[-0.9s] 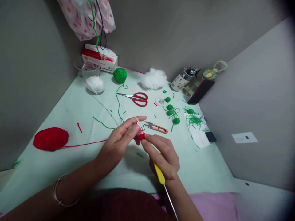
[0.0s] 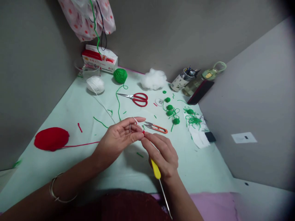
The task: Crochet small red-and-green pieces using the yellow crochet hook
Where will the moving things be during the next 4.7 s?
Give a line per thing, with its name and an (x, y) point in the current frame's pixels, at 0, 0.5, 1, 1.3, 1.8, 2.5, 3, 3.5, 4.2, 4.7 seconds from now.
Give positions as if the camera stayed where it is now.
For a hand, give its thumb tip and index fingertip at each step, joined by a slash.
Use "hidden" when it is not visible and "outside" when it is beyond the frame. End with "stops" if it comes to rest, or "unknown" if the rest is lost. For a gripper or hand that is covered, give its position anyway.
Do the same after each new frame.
yellow crochet hook: (156, 169) (172, 161) (170, 146) (173, 144) (171, 131) (178, 146) (168, 162) (173, 154) (155, 157) (166, 136)
right hand: (146, 145)/(140, 139) (152, 145)/(147, 140) (149, 137)/(144, 134) (155, 136)/(149, 132) (157, 130)/(152, 130) (158, 140)/(151, 138) (147, 144)/(139, 140) (153, 141)/(148, 136) (145, 138)/(140, 133) (151, 133)/(147, 131)

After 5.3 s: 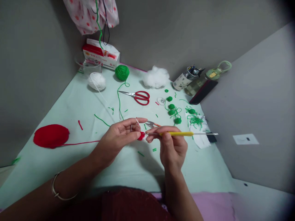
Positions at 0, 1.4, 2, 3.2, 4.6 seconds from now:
yellow crochet hook: (180, 134) (172, 138) (176, 128) (184, 141) (173, 135)
right hand: (165, 133)/(158, 133) (157, 132)/(152, 131) (167, 127)/(161, 128) (165, 137)/(158, 135) (159, 131)/(155, 130)

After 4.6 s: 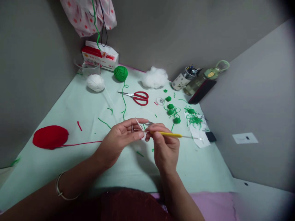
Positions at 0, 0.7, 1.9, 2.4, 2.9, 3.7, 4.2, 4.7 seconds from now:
yellow crochet hook: (171, 134) (170, 126) (122, 149) (133, 143) (110, 117) (112, 127) (117, 139) (138, 122)
small red and white crochet piece: (144, 136) (143, 138) (124, 131) (128, 129) (115, 119) (118, 124) (122, 129) (121, 124)
orange thread snips: (150, 123) (150, 123) (150, 123) (150, 123) (154, 120) (132, 131) (132, 129) (148, 116)
left hand: (146, 131)/(147, 122) (146, 134)/(150, 126) (124, 127)/(117, 131) (129, 124)/(124, 128) (118, 114)/(114, 118) (120, 118)/(115, 122) (121, 124)/(117, 126) (126, 116)/(122, 120)
right hand: (156, 130)/(152, 130) (163, 125)/(157, 127) (133, 130)/(128, 133) (131, 131)/(127, 128) (149, 123)/(146, 116) (132, 127)/(118, 141) (132, 126)/(121, 140) (137, 127)/(142, 112)

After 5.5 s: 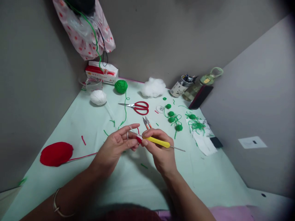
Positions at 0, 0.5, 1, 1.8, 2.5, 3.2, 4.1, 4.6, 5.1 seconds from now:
yellow crochet hook: (159, 142) (160, 140) (163, 135) (181, 140) (172, 134) (176, 154) (173, 159) (169, 158) (164, 158)
small red and white crochet piece: (139, 140) (141, 140) (135, 137) (154, 140) (139, 140) (138, 142) (136, 141) (139, 142) (140, 143)
left hand: (140, 138)/(140, 126) (143, 137)/(143, 127) (138, 135)/(138, 123) (160, 141)/(158, 122) (141, 137)/(141, 123) (140, 140)/(138, 123) (138, 140)/(138, 124) (140, 138)/(143, 128) (141, 137)/(143, 129)
right hand: (141, 140)/(144, 137) (143, 138)/(146, 137) (150, 134)/(144, 132) (167, 138)/(163, 136) (160, 134)/(153, 136) (156, 147)/(148, 145) (151, 147)/(143, 147) (151, 146)/(142, 142) (149, 143)/(143, 139)

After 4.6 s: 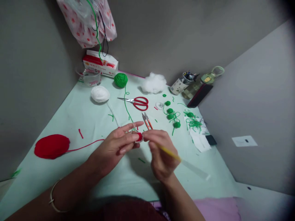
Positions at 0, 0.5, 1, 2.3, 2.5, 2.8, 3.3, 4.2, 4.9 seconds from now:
yellow crochet hook: (170, 153) (165, 153) (173, 134) (170, 130) (174, 137) (169, 153) (168, 150) (150, 165) (177, 142)
right hand: (151, 141)/(144, 137) (150, 138)/(144, 133) (157, 132)/(151, 131) (159, 130)/(152, 132) (157, 136)/(150, 135) (152, 141)/(143, 138) (151, 139)/(146, 134) (144, 145)/(137, 139) (155, 137)/(150, 134)

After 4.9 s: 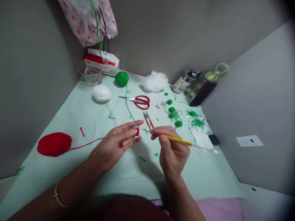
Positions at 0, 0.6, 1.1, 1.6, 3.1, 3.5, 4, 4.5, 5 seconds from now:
yellow crochet hook: (179, 141) (172, 130) (172, 130) (155, 173) (170, 153) (174, 138) (175, 137) (171, 131) (177, 145)
small red and white crochet piece: (137, 131) (138, 137) (140, 138) (141, 137) (135, 136) (137, 136) (134, 133) (137, 138) (135, 135)
left hand: (141, 130)/(144, 123) (140, 134)/(143, 124) (140, 135)/(142, 124) (144, 137)/(143, 120) (139, 135)/(139, 120) (138, 134)/(139, 120) (136, 132)/(140, 124) (138, 135)/(141, 124) (138, 132)/(142, 125)
right hand: (156, 135)/(151, 132) (159, 131)/(151, 134) (160, 130)/(153, 133) (144, 145)/(136, 141) (148, 143)/(140, 139) (154, 136)/(146, 135) (155, 135)/(148, 133) (157, 133)/(149, 134) (154, 138)/(147, 136)

